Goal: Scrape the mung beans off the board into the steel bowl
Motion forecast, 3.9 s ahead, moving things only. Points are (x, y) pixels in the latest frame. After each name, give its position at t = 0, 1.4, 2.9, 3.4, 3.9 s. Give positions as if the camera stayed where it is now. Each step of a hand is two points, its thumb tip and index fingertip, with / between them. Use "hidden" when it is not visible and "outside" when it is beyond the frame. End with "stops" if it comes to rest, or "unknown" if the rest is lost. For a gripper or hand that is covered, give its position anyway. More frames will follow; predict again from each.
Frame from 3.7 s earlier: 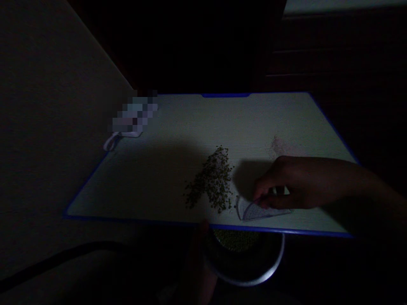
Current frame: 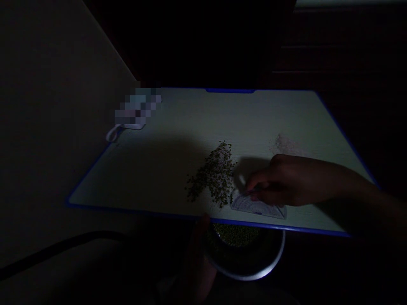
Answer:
clear plastic protractor: (259, 206) (259, 182) (258, 188) (259, 199) (265, 196)
left hand: (209, 213)/(218, 214) (207, 210)/(216, 206) (207, 214)/(214, 211) (208, 213)/(216, 211) (206, 213)/(213, 211)
right hand: (254, 198)/(248, 202) (255, 170)/(263, 178) (251, 185)/(247, 188) (258, 200)/(253, 202) (259, 186)/(277, 195)

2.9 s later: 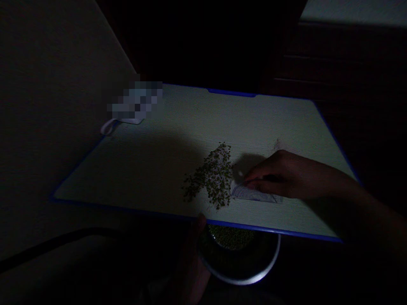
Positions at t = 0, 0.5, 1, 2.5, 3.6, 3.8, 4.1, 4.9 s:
clear plastic protractor: (257, 192) (257, 203) (264, 200) (255, 201) (263, 192) (259, 198) (254, 202) (258, 211)
right hand: (251, 188)/(246, 192) (257, 204)/(251, 206) (258, 190)/(275, 200) (247, 197)/(249, 202) (257, 191)/(256, 195) (255, 196)/(254, 200) (249, 202)/(247, 202) (253, 211)/(250, 213)

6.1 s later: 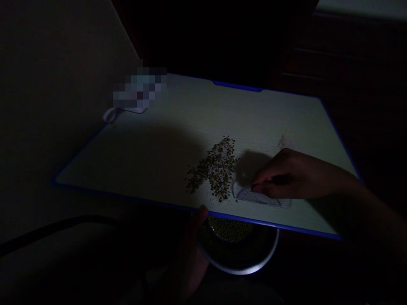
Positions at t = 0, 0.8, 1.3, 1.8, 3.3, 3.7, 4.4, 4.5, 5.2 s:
clear plastic protractor: (263, 194) (280, 176) (268, 194) (267, 213) (276, 170) (274, 177) (273, 176) (276, 171) (260, 175)
right hand: (258, 193)/(256, 197) (280, 173)/(274, 176) (263, 192)/(261, 197) (261, 212)/(262, 215) (273, 163)/(278, 169) (269, 166)/(276, 172) (267, 167)/(276, 173) (270, 161)/(280, 169) (255, 165)/(263, 173)

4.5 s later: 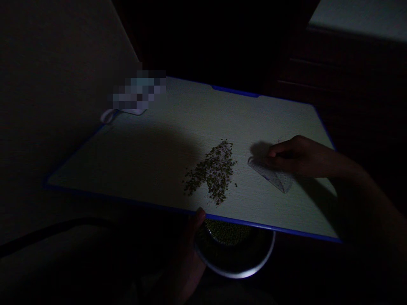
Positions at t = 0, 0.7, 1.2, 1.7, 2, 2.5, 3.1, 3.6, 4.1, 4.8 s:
clear plastic protractor: (272, 174) (256, 177) (271, 163) (258, 159) (254, 158) (254, 161) (255, 170) (254, 189) (254, 211) (258, 183)
right hand: (266, 164)/(275, 172) (252, 168)/(259, 175) (268, 150)/(280, 161) (257, 151)/(258, 158) (255, 150)/(249, 151) (256, 153)/(246, 151) (256, 169)/(247, 170) (251, 184)/(241, 186) (247, 210)/(239, 211) (253, 171)/(253, 174)

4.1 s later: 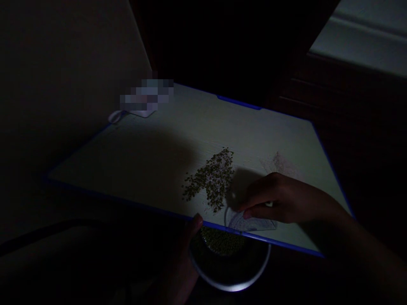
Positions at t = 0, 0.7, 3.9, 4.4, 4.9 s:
clear plastic protractor: (252, 221) (257, 193) (235, 178) (267, 167) (264, 190)
steel bowl: (230, 258) (230, 256) hidden hidden (225, 246)
right hand: (246, 220)/(237, 220) (252, 181)/(252, 184) (238, 167)/(242, 167) (271, 157)/(269, 158) (260, 178)/(254, 180)

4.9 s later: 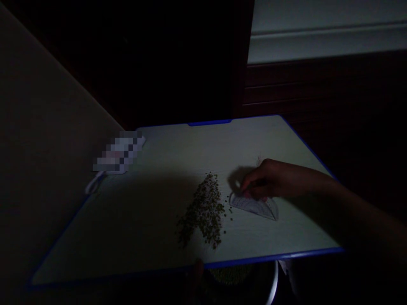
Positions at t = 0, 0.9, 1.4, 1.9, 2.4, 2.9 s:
clear plastic protractor: (255, 205) (250, 197) (255, 200) (251, 203) (247, 171) (250, 171)
left hand: (198, 251)/(205, 235) (197, 251)/(206, 234) (200, 257)/(210, 243) (201, 258)/(207, 249) (203, 257)/(211, 245) (204, 259)/(210, 248)
right hand: (247, 195)/(243, 198) (244, 195)/(238, 199) (247, 192)/(242, 197) (244, 200)/(238, 205) (249, 163)/(244, 166) (247, 162)/(242, 165)

